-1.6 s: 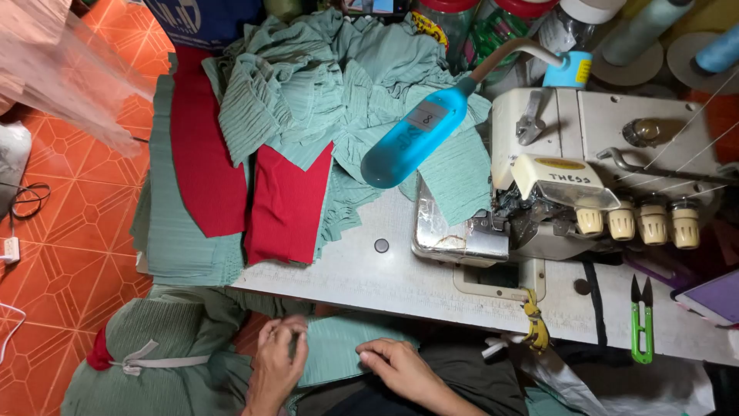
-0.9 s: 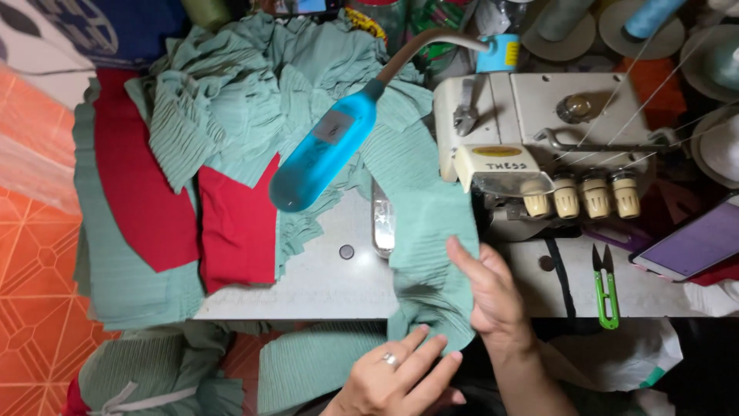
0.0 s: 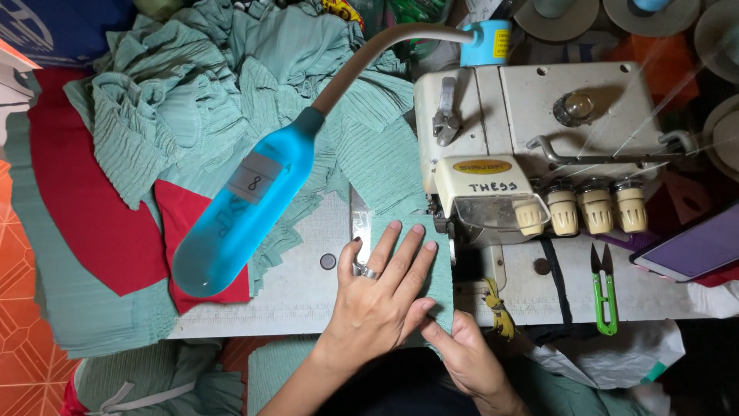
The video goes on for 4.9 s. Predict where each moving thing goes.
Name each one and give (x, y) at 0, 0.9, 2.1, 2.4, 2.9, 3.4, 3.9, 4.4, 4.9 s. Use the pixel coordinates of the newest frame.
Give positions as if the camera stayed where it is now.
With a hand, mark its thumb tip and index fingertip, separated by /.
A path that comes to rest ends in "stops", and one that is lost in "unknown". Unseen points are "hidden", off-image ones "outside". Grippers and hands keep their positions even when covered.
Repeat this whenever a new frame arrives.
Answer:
mint green pleated fabric piece: (423, 277) (400, 257) (401, 224) (396, 213) (386, 174) (382, 157) stops
mint green pleated fabric piece: (279, 367) (279, 367) (279, 367) (279, 367) (279, 367) (279, 367) (298, 366) (269, 382) (255, 409)
left hand: (434, 299)/(432, 244) (410, 202)/(399, 154) (417, 296)/(411, 230) (411, 263)/(401, 187) (394, 195)/(372, 123) (320, 322)/(309, 320) (251, 358)/(251, 354) (251, 363)/(251, 363) outside
right hand: (419, 320)/(406, 295) (413, 336)/(420, 307) (418, 323)/(435, 293) (422, 297)/(430, 265) (414, 277)/(421, 241) (396, 348)/(387, 329) (336, 390)/(325, 376) (269, 392)/(265, 384) (273, 409)/(291, 397)

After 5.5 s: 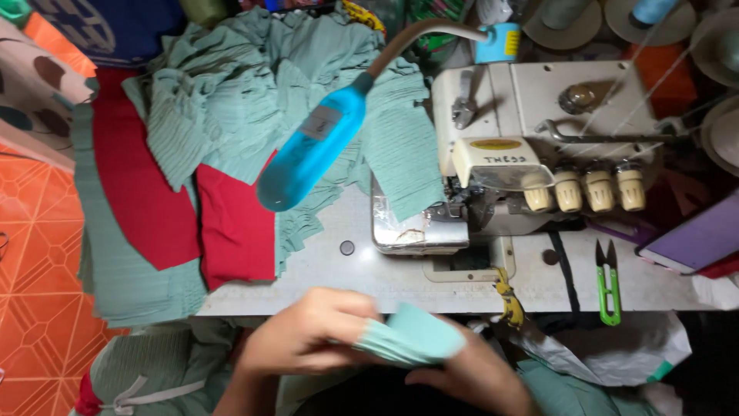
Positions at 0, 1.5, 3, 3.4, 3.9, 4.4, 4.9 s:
mint green pleated fabric piece: (410, 337) (420, 253) (418, 234) (417, 207) (417, 191) (416, 169) (384, 112)
left hand: (365, 356)/(387, 353) (398, 201)/(419, 182) (395, 216)/(399, 194) (431, 284)/(431, 214) (422, 227)/(418, 153) (406, 166)/(385, 95) (351, 173)/(347, 148)
right hand: (408, 381)/(408, 314) (422, 305)/(410, 293) (419, 313)/(438, 279) (432, 302)/(451, 271) (438, 278)/(447, 249) (430, 254)/(436, 220) (419, 309)/(416, 274)

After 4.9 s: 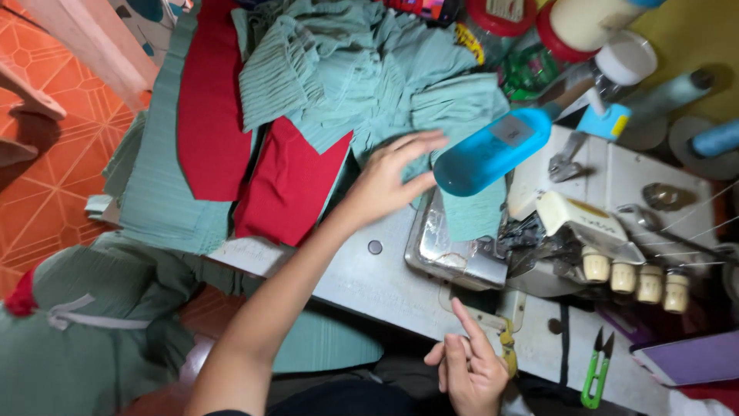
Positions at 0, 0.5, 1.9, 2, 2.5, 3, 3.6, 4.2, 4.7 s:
mint green pleated fabric piece: (468, 139) (468, 164) (468, 164) (468, 164) (468, 164) (468, 164) (468, 164) (468, 164) hidden
mint green pleated fabric piece: (323, 341) (307, 335) (455, 293) (460, 296) (463, 299) (458, 294) (468, 285) (474, 264) (469, 256)
left hand: (435, 183)/(444, 159) (265, 316)/(266, 313) (486, 305)/(500, 269) (493, 301)/(503, 264) (487, 273)/(501, 261) (489, 236)/(494, 241) (507, 228)/(497, 227) (494, 275)/(511, 221) (495, 230)/(507, 176)
right hand: (452, 332)/(458, 299) (352, 364)/(344, 340) (472, 305)/(460, 285) (462, 316)/(454, 298) (470, 318)/(457, 292) (465, 324)/(449, 300) (468, 321)/(460, 294) (453, 327)/(462, 301) (452, 333)/(472, 310)

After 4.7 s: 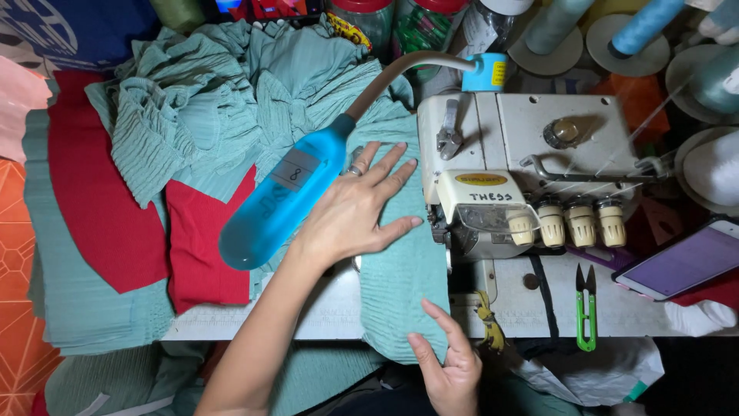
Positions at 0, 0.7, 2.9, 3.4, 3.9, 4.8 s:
mint green pleated fabric piece: (404, 254) (390, 218) (393, 175) stops
mint green pleated fabric piece: (326, 372) (326, 372) (326, 372) (322, 360) outside (432, 350)
left hand: (416, 222)/(412, 161) (413, 292)/(417, 273) (325, 289)/(327, 289) (271, 368)/(269, 368) outside (417, 373)/(424, 370)

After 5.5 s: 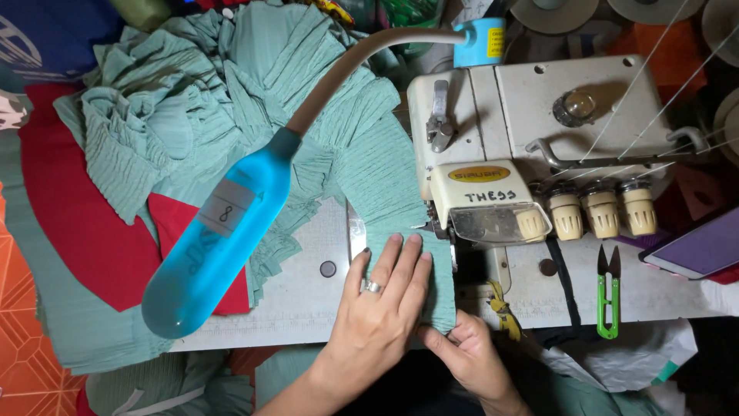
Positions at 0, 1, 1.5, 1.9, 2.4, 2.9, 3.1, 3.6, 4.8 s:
mint green pleated fabric piece: (427, 283) (399, 263) (394, 239) (392, 239) (396, 222) (381, 201) (381, 184) (378, 197) (372, 173)
mint green pleated fabric piece: (286, 370) (286, 370) (286, 370) (286, 370) (286, 370) (286, 370) (286, 370) (286, 370) (311, 411)
left hand: (413, 301)/(426, 257) (413, 219)/(399, 154) (373, 146)/(322, 171) (352, 252)/(355, 227) (417, 297)/(406, 218) (396, 227)/(375, 155) (392, 205)/(360, 139) (330, 203)/(325, 158) outside
right hand: (424, 331)/(417, 319) (415, 341)/(449, 303) (414, 336)/(428, 306) (417, 334)/(429, 308) (427, 319)/(441, 291) (428, 290)/(430, 262) (429, 283)/(431, 254) (419, 345)/(419, 315) (316, 388)/(309, 382)

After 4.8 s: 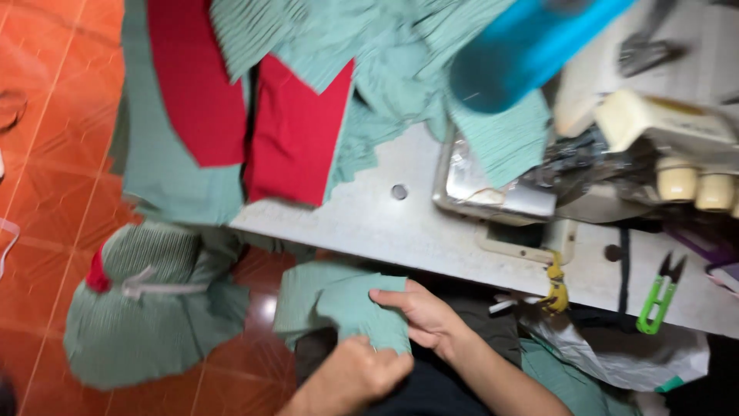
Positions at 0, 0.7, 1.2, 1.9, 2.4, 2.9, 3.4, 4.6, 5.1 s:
mint green pleated fabric piece: (367, 312) (503, 238) (515, 230) (510, 233) (506, 226) (499, 201) (496, 171) (507, 166) (512, 133)
left hand: (394, 359)/(389, 371) (526, 268)/(537, 218) (542, 289)/(547, 214) (529, 236)/(541, 191) (521, 211)/(546, 166) (535, 178)/(543, 99) (532, 102)/(517, 38) (533, 222)/(547, 146) (529, 156)/(537, 78)
right hand: (371, 295)/(360, 290) (501, 257)/(485, 231) (521, 241)/(540, 194) (496, 273)/(494, 246) (494, 274)/(499, 244) (490, 282)/(538, 249) (487, 278)/(504, 254) (512, 249)/(530, 224) (525, 221)/(536, 189)

